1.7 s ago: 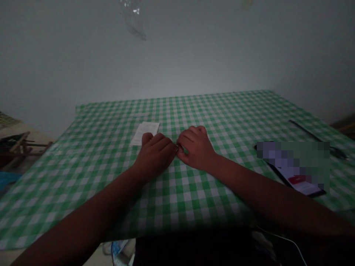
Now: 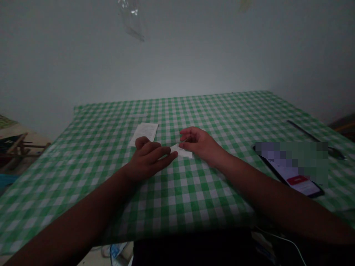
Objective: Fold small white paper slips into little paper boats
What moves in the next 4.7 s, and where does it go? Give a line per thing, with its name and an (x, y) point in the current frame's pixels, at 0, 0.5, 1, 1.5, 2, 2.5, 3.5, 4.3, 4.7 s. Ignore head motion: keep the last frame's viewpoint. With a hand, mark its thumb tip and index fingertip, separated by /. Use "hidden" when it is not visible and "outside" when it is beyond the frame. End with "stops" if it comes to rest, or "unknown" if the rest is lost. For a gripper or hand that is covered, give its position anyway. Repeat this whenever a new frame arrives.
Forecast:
small folded white paper slip: (181, 151) (178, 143) (176, 145) (176, 144) (175, 143) (175, 144) (175, 137) stops
left hand: (168, 155)/(178, 158) (171, 150)/(169, 149) (168, 147)/(166, 145) (171, 149)/(169, 146) (169, 147)/(169, 146) (171, 148)/(170, 147) (167, 145)/(165, 144) (164, 143)/(167, 141) (164, 143)/(167, 142)
right hand: (179, 145)/(180, 134) (185, 139)/(187, 139) (187, 143)/(186, 144) (188, 144)/(188, 147) (184, 145)/(184, 149) (179, 146)/(179, 147) (184, 140)/(183, 137) (183, 139)/(182, 139) (184, 139)/(182, 141)

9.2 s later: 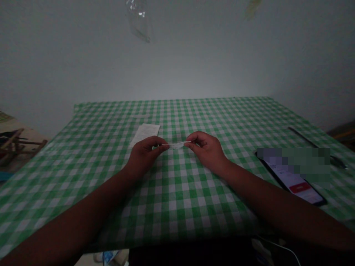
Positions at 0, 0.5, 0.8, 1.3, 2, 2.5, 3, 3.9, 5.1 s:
small folded white paper slip: (177, 145) (177, 144) (178, 145) (177, 155) (178, 150) (182, 149) stops
left hand: (169, 145)/(167, 147) (168, 146)/(168, 146) (172, 152)/(173, 149) (177, 165)/(175, 162) (177, 157)/(173, 149) (177, 158)/(176, 145) (173, 156)/(172, 148) (172, 154)/(171, 151) (175, 153)/(174, 148)
right hand: (186, 143)/(186, 142) (186, 142)/(186, 141) (189, 142)/(186, 142) (183, 154)/(179, 155) (178, 154)/(181, 144) (182, 150)/(181, 148) (182, 151)/(179, 149) (181, 150)/(177, 148) (180, 152)/(179, 145)

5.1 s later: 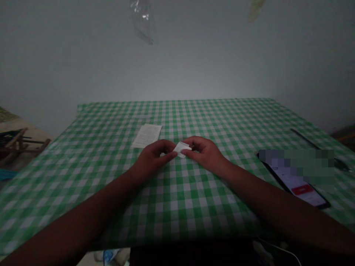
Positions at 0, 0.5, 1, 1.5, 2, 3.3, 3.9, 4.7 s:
small folded white paper slip: (182, 149) (180, 151) (180, 157) (180, 159) (180, 157) (179, 156) (181, 152) (181, 154)
left hand: (177, 154)/(176, 149) (178, 152)/(175, 147) (177, 157)/(179, 152) (176, 159)/(179, 158) (175, 161)/(178, 161) (174, 156)/(178, 155) (179, 166)/(183, 161) (178, 162)/(178, 160)
right hand: (182, 152)/(181, 145) (182, 149)/(182, 147) (183, 152)/(178, 154) (181, 156)/(181, 159) (184, 161)/(181, 158) (181, 160)/(179, 156) (185, 153)/(182, 151) (185, 155)/(184, 157)

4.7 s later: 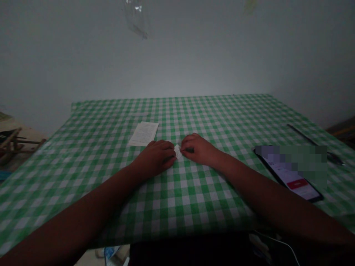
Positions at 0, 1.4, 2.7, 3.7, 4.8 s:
small folded white paper slip: (178, 151) (178, 154) (178, 159) stops
right hand: (182, 152)/(181, 155) (178, 158)/(180, 149) (186, 164)/(180, 163) (179, 162)/(181, 162) (177, 155)/(182, 159)

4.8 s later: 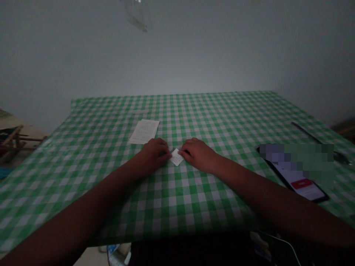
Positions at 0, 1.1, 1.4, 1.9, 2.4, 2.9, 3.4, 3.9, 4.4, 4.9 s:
right hand: (178, 153)/(183, 157) (177, 162)/(177, 161) (178, 156)/(177, 157) (178, 157)/(176, 157) (178, 157)/(175, 157) (178, 155)/(175, 156) (177, 158)/(177, 154) (179, 158)/(177, 155) (177, 162)/(177, 154) (180, 151)/(178, 152)

